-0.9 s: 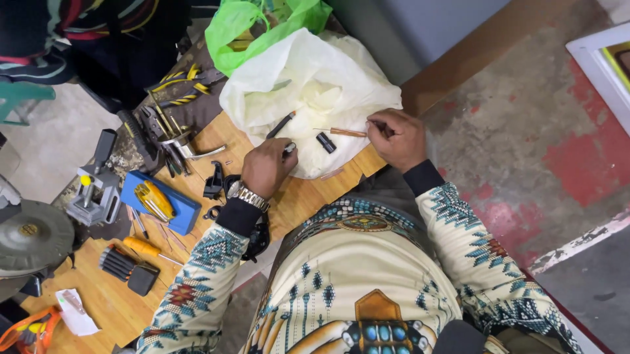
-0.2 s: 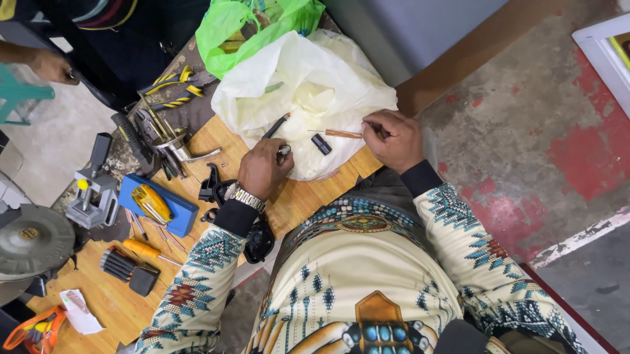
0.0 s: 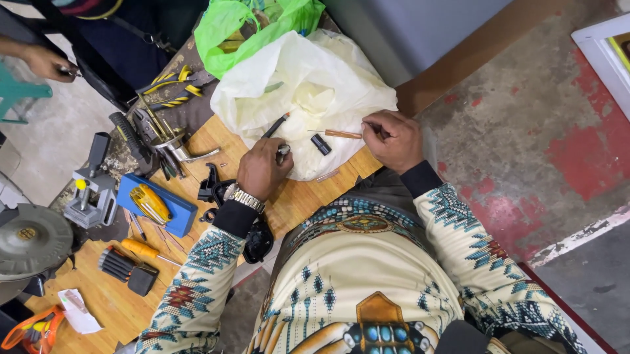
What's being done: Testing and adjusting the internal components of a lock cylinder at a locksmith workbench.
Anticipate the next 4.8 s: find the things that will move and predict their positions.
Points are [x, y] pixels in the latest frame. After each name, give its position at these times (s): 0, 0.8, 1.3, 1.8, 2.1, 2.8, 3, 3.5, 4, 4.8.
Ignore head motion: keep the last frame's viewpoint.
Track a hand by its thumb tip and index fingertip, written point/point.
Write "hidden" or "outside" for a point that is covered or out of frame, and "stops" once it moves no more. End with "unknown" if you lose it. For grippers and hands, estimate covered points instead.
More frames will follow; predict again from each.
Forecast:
small metal lock cylinder: [283, 150] [284, 151] [284, 151] [284, 150] [271, 156] [268, 178] [271, 176] stops
left hand: [291, 155]/[283, 144] [290, 157]/[281, 145] [290, 158]/[281, 145] [287, 155]/[284, 145] [276, 159]/[271, 150] [275, 183]/[266, 180] [276, 180]/[269, 177] [277, 182]/[270, 176] stops

